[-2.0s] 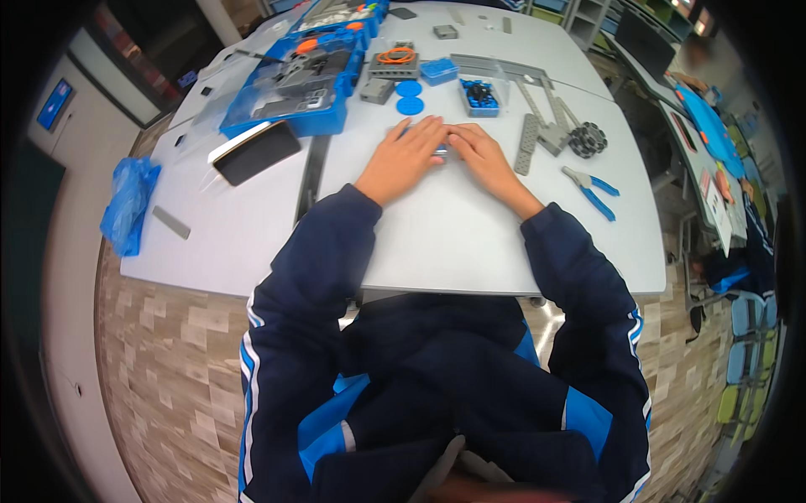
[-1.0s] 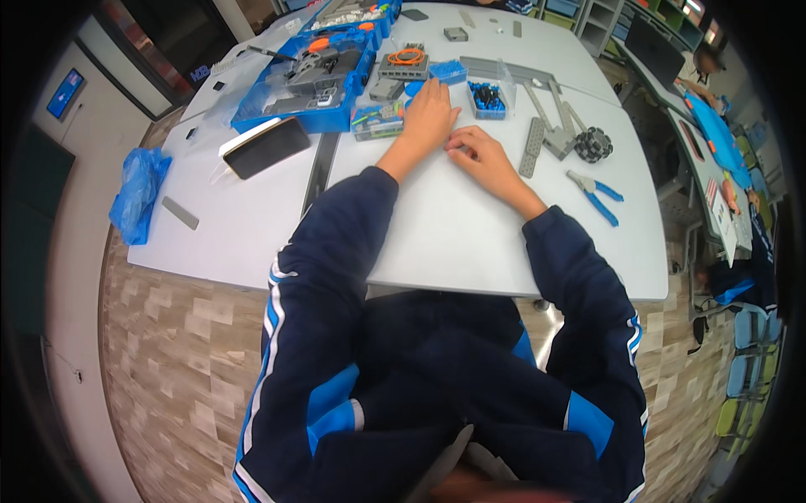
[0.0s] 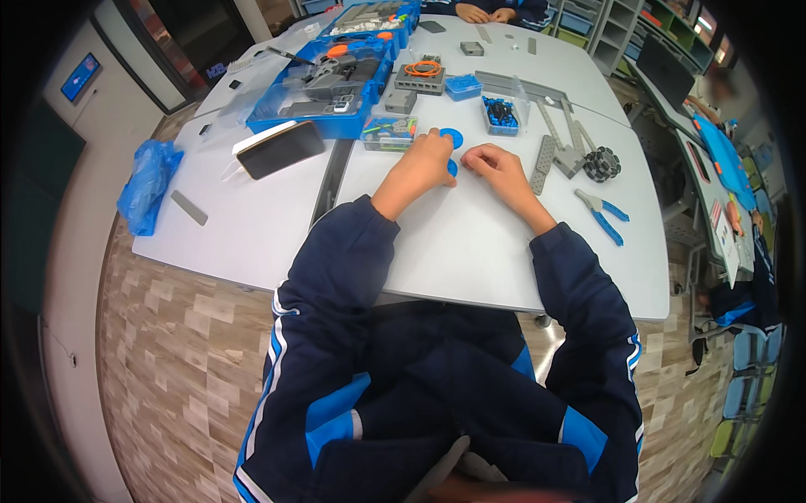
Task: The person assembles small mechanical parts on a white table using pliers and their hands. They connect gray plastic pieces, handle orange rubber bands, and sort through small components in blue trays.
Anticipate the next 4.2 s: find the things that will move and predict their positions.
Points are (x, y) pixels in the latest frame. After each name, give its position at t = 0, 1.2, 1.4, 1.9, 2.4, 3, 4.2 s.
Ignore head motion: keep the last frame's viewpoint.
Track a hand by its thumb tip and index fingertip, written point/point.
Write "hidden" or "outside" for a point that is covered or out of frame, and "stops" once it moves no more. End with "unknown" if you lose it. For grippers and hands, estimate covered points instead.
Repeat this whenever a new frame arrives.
blue round gear: (451, 167) (457, 138) (457, 139) (457, 140) (453, 134) hidden (444, 145)
left hand: (450, 185)/(444, 153) (460, 148)/(455, 118) (463, 150)/(457, 121) (459, 149)/(457, 122) (463, 148)/(467, 135) (476, 165)/(477, 145) (478, 170)/(477, 154)
right hand: (472, 160)/(466, 162) (469, 159)/(465, 155) (470, 159)/(466, 154) (469, 158)/(465, 153) (510, 114)/(499, 115) (533, 62)/(525, 52) (502, 58)/(512, 49)

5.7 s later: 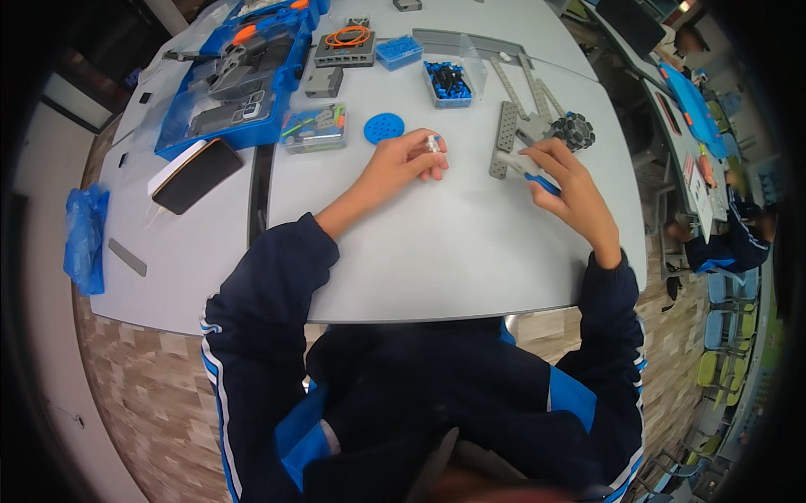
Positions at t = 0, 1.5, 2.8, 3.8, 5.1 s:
blue-handled gray pliers: (531, 175) (517, 184) (466, 170) (472, 205) (490, 214)
small white connector: (432, 143) (410, 136) (427, 159) hidden hidden
left hand: (441, 156)/(445, 152) (417, 136)/(429, 151) (437, 169)/(433, 166) (436, 167)/(439, 174) (391, 142)/(398, 159)
right hand: (537, 188)/(534, 158) (509, 193)/(520, 183) (464, 182)/(476, 169) (467, 183)/(476, 223) (491, 186)/(493, 236)

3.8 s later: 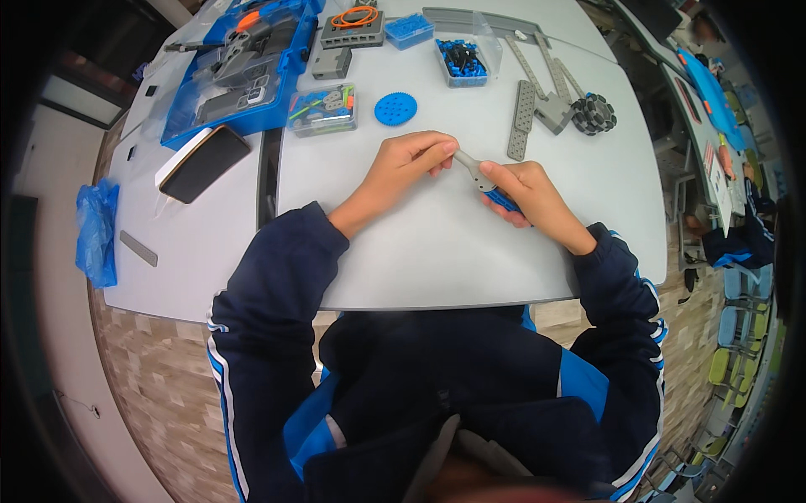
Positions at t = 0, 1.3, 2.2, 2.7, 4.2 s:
blue-handled gray pliers: (489, 187) (508, 197) (467, 164) (527, 180) (451, 159)
left hand: (450, 148)/(454, 156) (402, 122)/(410, 140) (423, 132)/(419, 164) (376, 124)/(378, 155) (404, 128)/(408, 150)
right hand: (483, 164)/(493, 206) (508, 168)/(511, 221) (460, 175)/(489, 161) (513, 184)/(532, 176) (448, 168)/(462, 142)

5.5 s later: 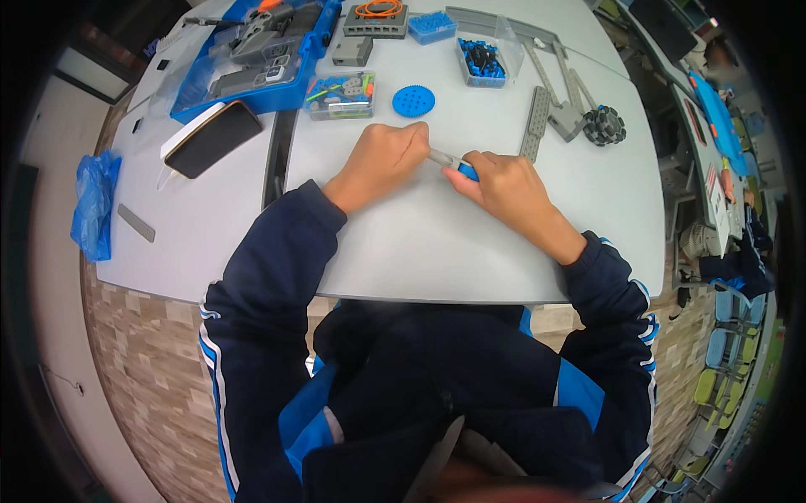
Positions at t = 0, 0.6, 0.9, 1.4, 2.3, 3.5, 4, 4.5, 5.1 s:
blue-handled gray pliers: (458, 165) (480, 160) (490, 150) (490, 157) (498, 159) (496, 161) (498, 160) (492, 154) (486, 167)
small white connector: hidden (421, 136) (434, 130) (449, 137) (473, 148) (469, 158) (469, 157) (439, 134) (445, 138)
small blue pin: hidden (427, 137) (440, 129) hidden hidden hidden hidden (446, 133) (447, 148)
left hand: (421, 126)/(405, 140) (420, 117)/(422, 149) (432, 108)/(447, 141) (460, 139)/(467, 165) (464, 161)/(468, 165) (459, 147)/(454, 161) (460, 148)/(458, 159) (432, 126)/(449, 133) (443, 136)/(461, 140)
right hand: (449, 176)/(481, 173) (474, 169)/(492, 150) (476, 162)/(491, 141) (468, 158)/(478, 141) (477, 157)/(477, 148) (477, 163)/(477, 154) (476, 162)/(476, 151) (483, 160)/(472, 124) (471, 174)/(478, 155)

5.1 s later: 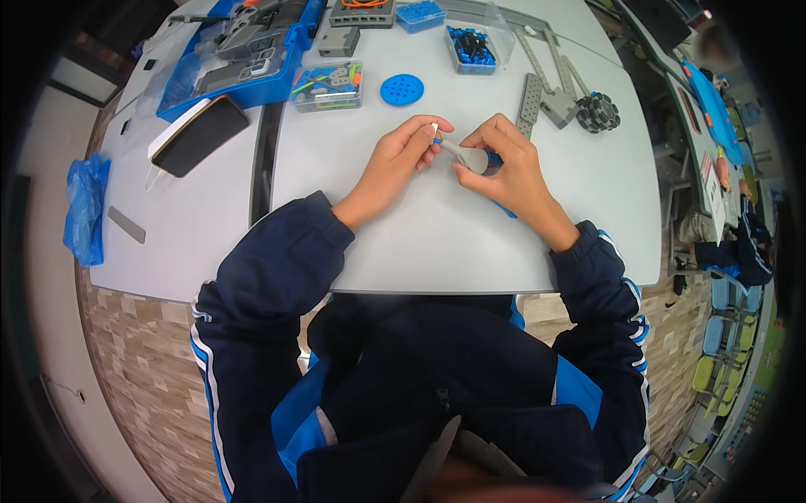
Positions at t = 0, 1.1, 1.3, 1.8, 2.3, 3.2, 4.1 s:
blue-handled gray pliers: (477, 160) (468, 153) (464, 153) (475, 157) (480, 153) (493, 150) (493, 150)
small white connector: (435, 131) (419, 132) hidden hidden hidden hidden (552, 27)
left hand: (433, 129)/(451, 133) (431, 138)/(436, 138) (402, 114)/(412, 119) (434, 143)/(427, 150) (426, 136)/(416, 150) (410, 111)/(440, 131) (405, 109)/(440, 119)
right hand: (462, 167)/(469, 147) (466, 168)/(485, 145) (468, 168)/(495, 159) (477, 171)/(493, 157) (481, 170)/(497, 145) (475, 94)/(461, 97) (552, 18)/(548, 30)

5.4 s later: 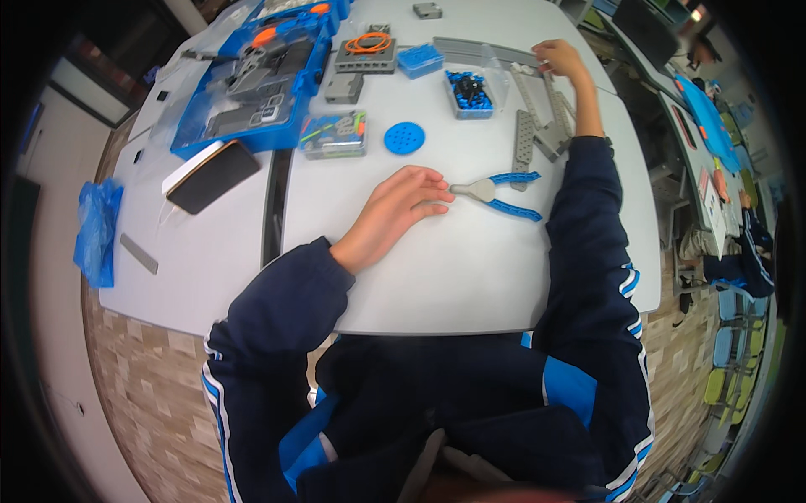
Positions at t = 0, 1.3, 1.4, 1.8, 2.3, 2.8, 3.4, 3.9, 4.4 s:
blue round gear: (404, 137) (415, 137) (416, 140) (419, 141) (420, 140) (419, 140) (414, 143) (412, 172) (412, 172)
clear box of blue and black pins: (470, 94) (470, 94) (470, 94) (470, 94) (460, 88) (461, 88) (450, 116) (436, 121) (441, 124)
left hand: (420, 174)/(441, 178) (427, 153)/(425, 126) (429, 155)/(424, 127) (434, 157)/(425, 126) (431, 153)/(424, 126) (429, 153)/(423, 129) (432, 146)/(413, 102) (443, 142)/(421, 98) (446, 146)/(423, 98)
right hand: (534, 50)/(532, 49) (471, 198)/(460, 159) (486, 207)/(476, 171) (480, 180)/(495, 160) (438, 99)/(468, 56) (451, 106)/(446, 75) (462, 130)/(453, 106) (461, 135)/(452, 116) (466, 126)/(451, 104)

